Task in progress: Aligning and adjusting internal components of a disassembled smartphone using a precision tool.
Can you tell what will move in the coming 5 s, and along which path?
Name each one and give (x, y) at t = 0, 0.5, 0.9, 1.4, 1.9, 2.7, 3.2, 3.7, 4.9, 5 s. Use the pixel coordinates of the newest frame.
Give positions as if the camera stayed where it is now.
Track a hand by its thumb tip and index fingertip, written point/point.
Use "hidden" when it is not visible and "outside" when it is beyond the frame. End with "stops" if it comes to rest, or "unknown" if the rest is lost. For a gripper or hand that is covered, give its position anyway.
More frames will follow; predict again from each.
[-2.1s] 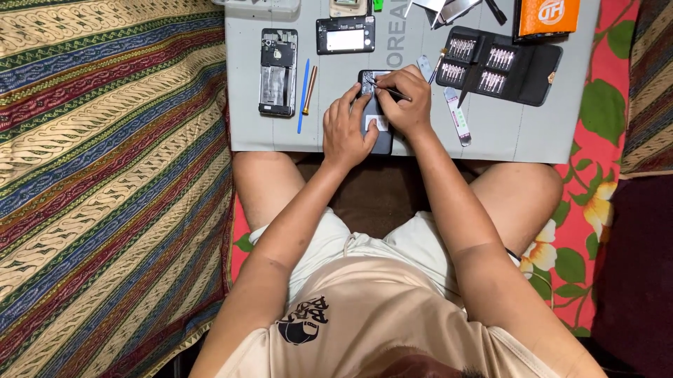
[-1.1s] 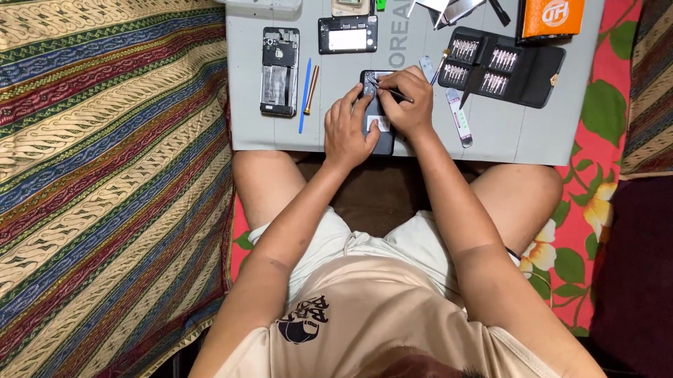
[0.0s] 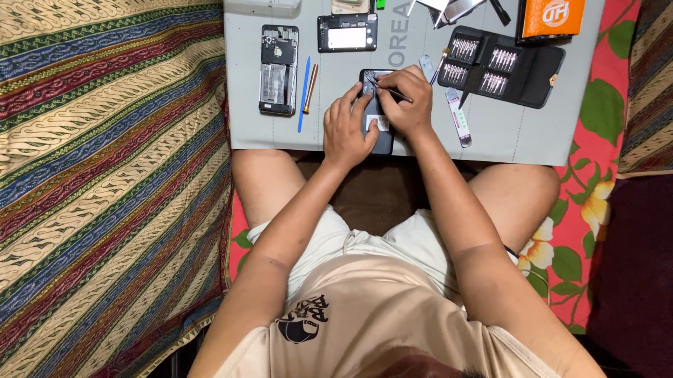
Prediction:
curved metal tweezers: (394, 92) (395, 92) (396, 93) (403, 85) (407, 81) (407, 79) (405, 76) (400, 78) stops
right hand: (384, 91)/(380, 87) (383, 91)/(380, 87) (383, 91)/(380, 87) (388, 85)/(387, 82) (391, 78)/(393, 76) (391, 69)/(391, 69) (390, 69)/(393, 62) (387, 72)/(390, 66) stops

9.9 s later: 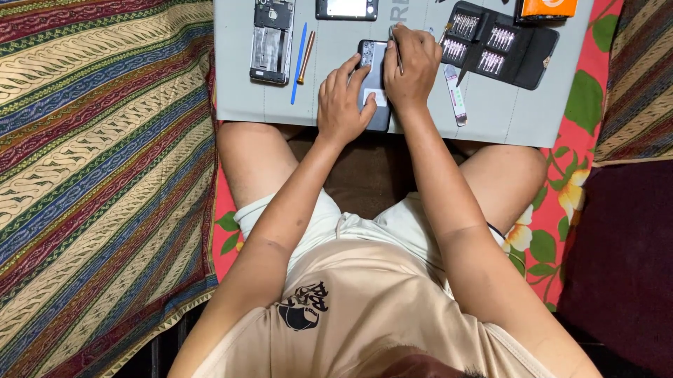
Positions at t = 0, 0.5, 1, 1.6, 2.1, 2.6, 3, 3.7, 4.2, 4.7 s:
curved metal tweezers: (397, 50) (397, 51) (400, 53) (397, 53) (399, 54) (400, 57) (401, 58) (419, 55) (423, 61) (403, 92)
left hand: (371, 95)/(366, 66) (370, 95)/(366, 66) (370, 95)/(366, 66) (371, 96)/(367, 66) (371, 96)/(366, 67) (371, 96)/(366, 65) (371, 94)/(365, 66) (380, 146)/(385, 81) (381, 135)/(382, 79) (381, 134)/(381, 77)
right hand: (392, 42)/(393, 29) (392, 43)/(393, 28) (392, 43)/(394, 27) (392, 45)/(391, 32) (394, 44)/(392, 35) (393, 44)/(394, 32) (393, 45)/(392, 36) (413, 42)/(412, 32) (416, 47)/(413, 36) (394, 79)/(395, 66)

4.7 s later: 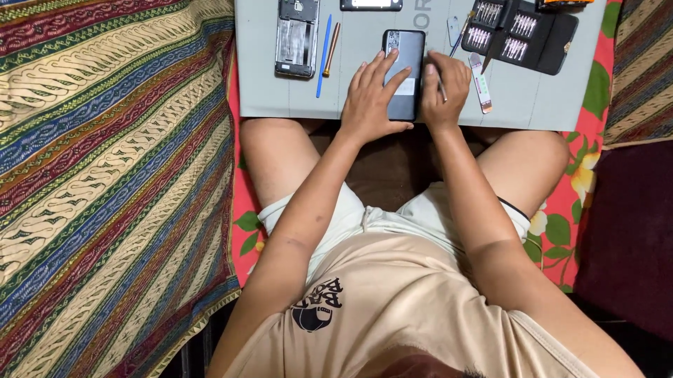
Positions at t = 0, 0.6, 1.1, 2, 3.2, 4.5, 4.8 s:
curved metal tweezers: (439, 80) (425, 82) (430, 82) (427, 85) (426, 85) (435, 77) (420, 80)
right hand: (430, 68)/(430, 54) (418, 72)/(422, 58) (422, 71)/(425, 57) (420, 72)/(421, 60) (418, 75)/(416, 66) (427, 66)/(428, 52) (412, 67)/(412, 58)

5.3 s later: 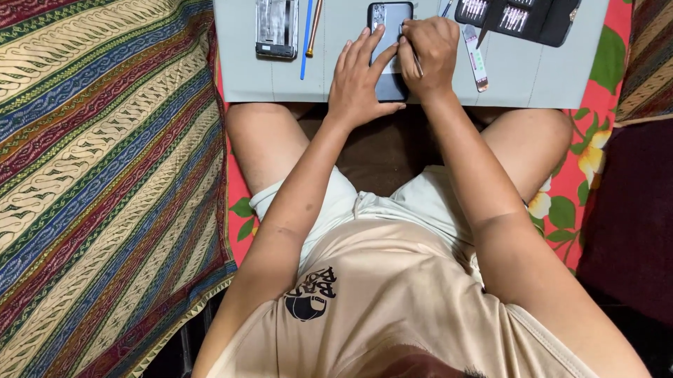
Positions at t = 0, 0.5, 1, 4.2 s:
curved metal tweezers: (413, 51) (410, 56) (418, 57) (430, 45)
right hand: (404, 37)/(402, 32) (402, 42)/(401, 37) (404, 38)/(409, 36) (420, 31)/(423, 23)

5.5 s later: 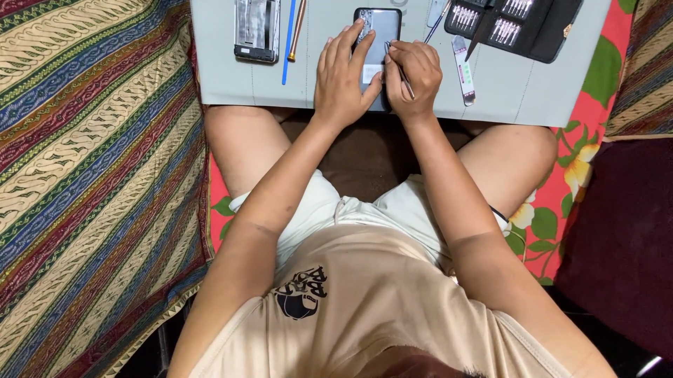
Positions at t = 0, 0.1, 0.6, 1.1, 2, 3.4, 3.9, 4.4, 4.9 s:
curved metal tweezers: (402, 73) (402, 74) (402, 73) (415, 66) (413, 70) (405, 74) stops
thin dark precision screwdriver: (436, 23) (436, 23) (436, 23) (436, 23) (425, 21) (423, 25) (412, 29) stops
right hand: (389, 57)/(389, 56) (389, 57)/(388, 56) (390, 58)/(388, 56) (397, 53)/(398, 47) (399, 57)/(394, 55) (393, 62)/(393, 65) stops

